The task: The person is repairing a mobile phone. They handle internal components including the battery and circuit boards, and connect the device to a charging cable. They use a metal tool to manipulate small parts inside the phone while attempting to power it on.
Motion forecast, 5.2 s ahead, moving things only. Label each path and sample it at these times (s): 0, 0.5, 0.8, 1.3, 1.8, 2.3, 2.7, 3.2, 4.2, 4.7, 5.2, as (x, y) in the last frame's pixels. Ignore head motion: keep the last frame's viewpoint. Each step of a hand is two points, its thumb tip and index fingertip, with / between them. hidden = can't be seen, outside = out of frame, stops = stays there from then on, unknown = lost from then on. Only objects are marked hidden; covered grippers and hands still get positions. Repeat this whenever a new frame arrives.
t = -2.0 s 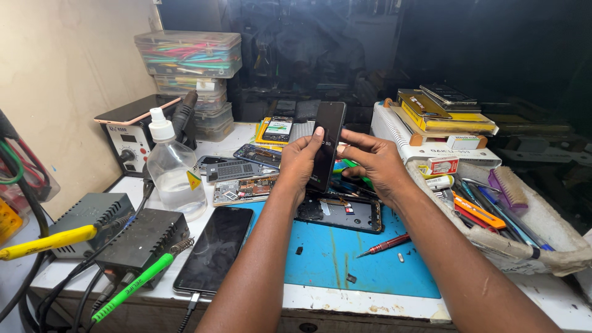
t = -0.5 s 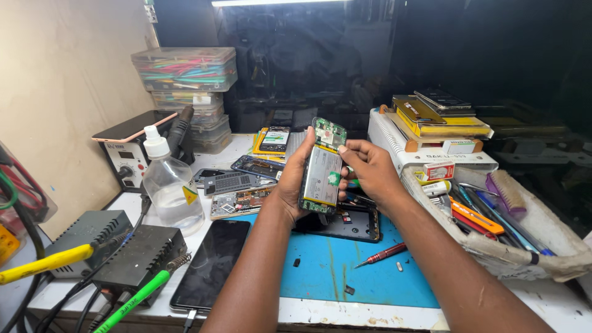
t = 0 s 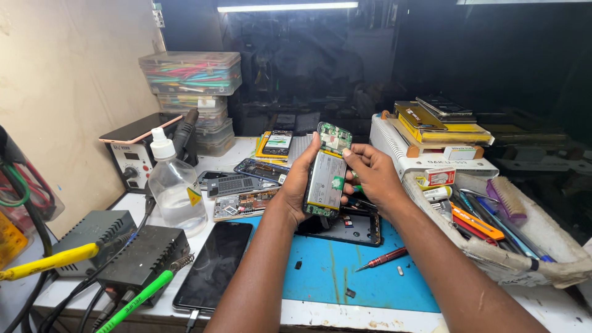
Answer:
black Vivo smartphone with open back: (327, 170) (321, 159) (332, 157) (340, 148) (341, 154) (343, 152) (366, 142) (370, 147) (365, 146) (366, 144) (352, 155)
black braided charging cable with white plug: (191, 324) (191, 324) (191, 324) (191, 324) (189, 332) (170, 331) (310, 242) (326, 256) (326, 263) (327, 267) (345, 261)
left hand: (313, 132)/(351, 158) (314, 141)/(334, 146) (321, 156)/(316, 131) (306, 219)/(300, 208) (201, 317)/(186, 316) (207, 301)/(197, 305) (310, 126)/(327, 147) (338, 161)/(340, 180) (338, 167)/(338, 191) (340, 172)/(344, 192) (323, 149)/(335, 173)
right hand: (346, 153)/(340, 154) (339, 153)/(336, 150) (337, 160)/(341, 142) (347, 150)/(348, 140) (349, 153)/(350, 145) (351, 151)/(350, 145) (379, 143)/(370, 144) (378, 144)/(377, 146) (372, 144)/(381, 135) (367, 146)/(392, 132) (359, 150)/(357, 133)

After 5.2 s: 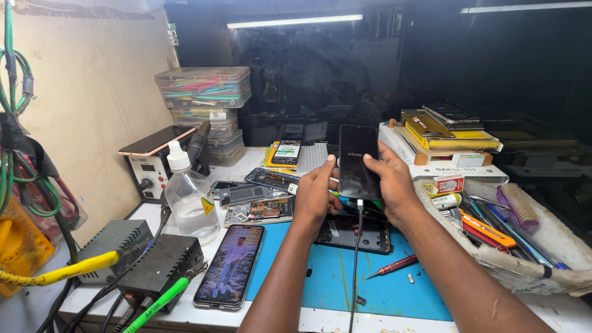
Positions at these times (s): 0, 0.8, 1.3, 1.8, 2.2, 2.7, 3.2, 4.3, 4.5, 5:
black Vivo smartphone with open back: (359, 162) (343, 168) (342, 168) (343, 163) (339, 162) (336, 164) stops
black braided charging cable with white plug: (355, 264) (356, 277) (356, 277) (354, 269) (353, 268) (342, 273) (339, 275) stops
left hand: (331, 157)/(343, 180) (333, 169)/(326, 159) (333, 168)/(326, 159) (333, 166)/(324, 151) (328, 164)/(322, 152) (324, 161)/(319, 151) stops
right hand: (366, 157)/(364, 140) (351, 168)/(358, 143) (351, 169)/(358, 144) (350, 166)/(360, 136) (346, 168)/(359, 134) (343, 174)/(357, 137) (342, 176)/(357, 137) stops

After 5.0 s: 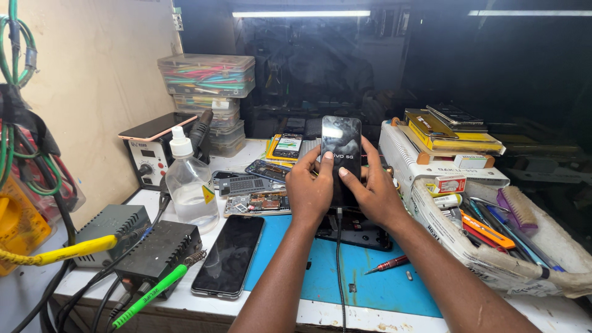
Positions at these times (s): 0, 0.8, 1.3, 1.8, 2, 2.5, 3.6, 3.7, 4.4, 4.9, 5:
black Vivo smartphone with open back: (341, 160) (340, 161) (341, 158) (340, 159) (341, 158) (339, 156) (337, 167) (338, 166) (331, 182) (339, 175) (342, 171)
black braided charging cable with white plug: (339, 269) (339, 273) (349, 284) (345, 281) (345, 281) (341, 278) (360, 279) (362, 278) (373, 285) (371, 277) (373, 274)
left hand: (329, 154)/(325, 146) (329, 153)/(323, 145) (330, 158)/(335, 148) (336, 151)/(350, 159) (340, 150)/(349, 158) (351, 152)/(352, 158) (313, 145)/(332, 166) (319, 145)/(334, 170) (319, 140)/(328, 180) (308, 152)/(327, 164) (314, 153)/(334, 160)
right hand: (344, 172)/(360, 135) (344, 172)/(361, 136) (338, 178)/(359, 127) (337, 179)/(352, 126) (338, 180)/(354, 127) (339, 181)/(356, 125) (351, 189)/(348, 134) (352, 187)/(349, 134) (348, 203)/(335, 146) (354, 183)/(343, 142) (356, 175)/(344, 144)

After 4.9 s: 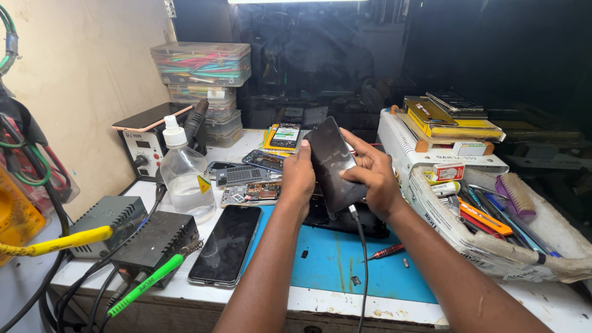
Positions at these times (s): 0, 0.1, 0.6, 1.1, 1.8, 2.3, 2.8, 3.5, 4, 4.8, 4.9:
black Vivo smartphone with open back: (334, 164) (337, 160) (355, 151) (345, 156) (338, 156) (340, 153) (329, 163) (325, 175) (325, 172) (356, 145) (362, 140)
black braided charging cable with white plug: (366, 265) (368, 262) (383, 256) (381, 259) (372, 260) (370, 259) (363, 264) (371, 269) (369, 270) (378, 258) (379, 256)
left hand: (303, 141)/(322, 153) (309, 142)/(329, 149) (361, 177)/(342, 138) (336, 146)/(327, 166) (344, 149)/(323, 161) (370, 176)/(328, 150) (304, 136)/(308, 162) (282, 138)/(297, 163) (293, 134)/(306, 163) (358, 162)/(349, 150) (367, 176)/(358, 157)
right hand: (348, 172)/(338, 131) (351, 164)/(339, 133) (372, 147)/(355, 133) (362, 153)/(345, 136) (362, 146)/(341, 137) (369, 139)/(342, 136) (339, 160)/(329, 146) (335, 175)/(321, 152) (337, 178)/(325, 150) (374, 145)/(359, 124) (380, 140)/(366, 122)

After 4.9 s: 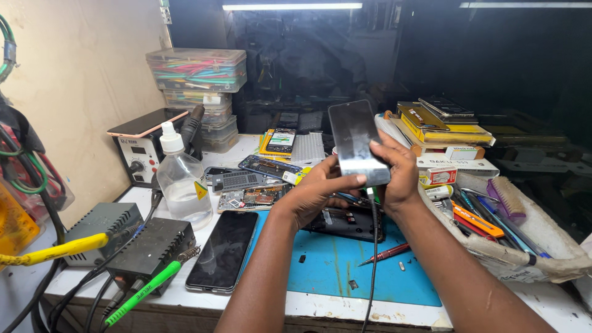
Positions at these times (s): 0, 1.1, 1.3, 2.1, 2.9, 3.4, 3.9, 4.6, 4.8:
black Vivo smartphone with open back: (358, 144) (359, 141) (359, 142) (357, 143) (348, 148) (337, 151) stops
black braided charging cable with white plug: (376, 259) (362, 259) (363, 260) (362, 261) (360, 262) (351, 263) (342, 264) (335, 264) (332, 264)
left hand: (363, 180)/(354, 161) (341, 169)/(344, 174) (343, 171)/(343, 175) (341, 166)/(345, 176) (346, 158)/(338, 181) (324, 145)/(332, 145) (324, 145)/(330, 137) (360, 177)/(314, 133) (356, 178)/(321, 140)
right hand: (375, 145)/(361, 127) (371, 146)/(367, 121) (371, 146)/(365, 121) (369, 148)/(364, 123) (362, 152)/(354, 129) (348, 157)/(346, 135) (353, 151)/(348, 134) (351, 151)/(346, 137) (360, 148)/(345, 138)

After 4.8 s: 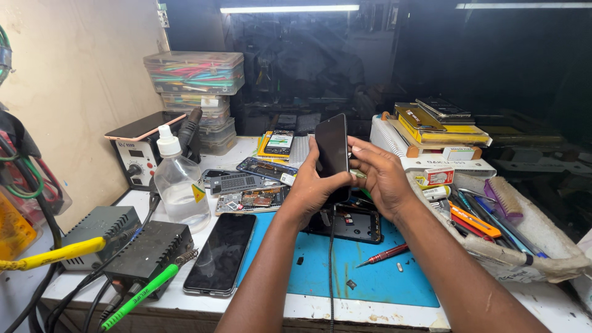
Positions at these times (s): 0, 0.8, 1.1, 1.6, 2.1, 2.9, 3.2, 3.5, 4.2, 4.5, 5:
black braided charging cable with white plug: (330, 266) (323, 268) stops
left hand: (353, 180)/(318, 142) (351, 183)/(312, 138) stops

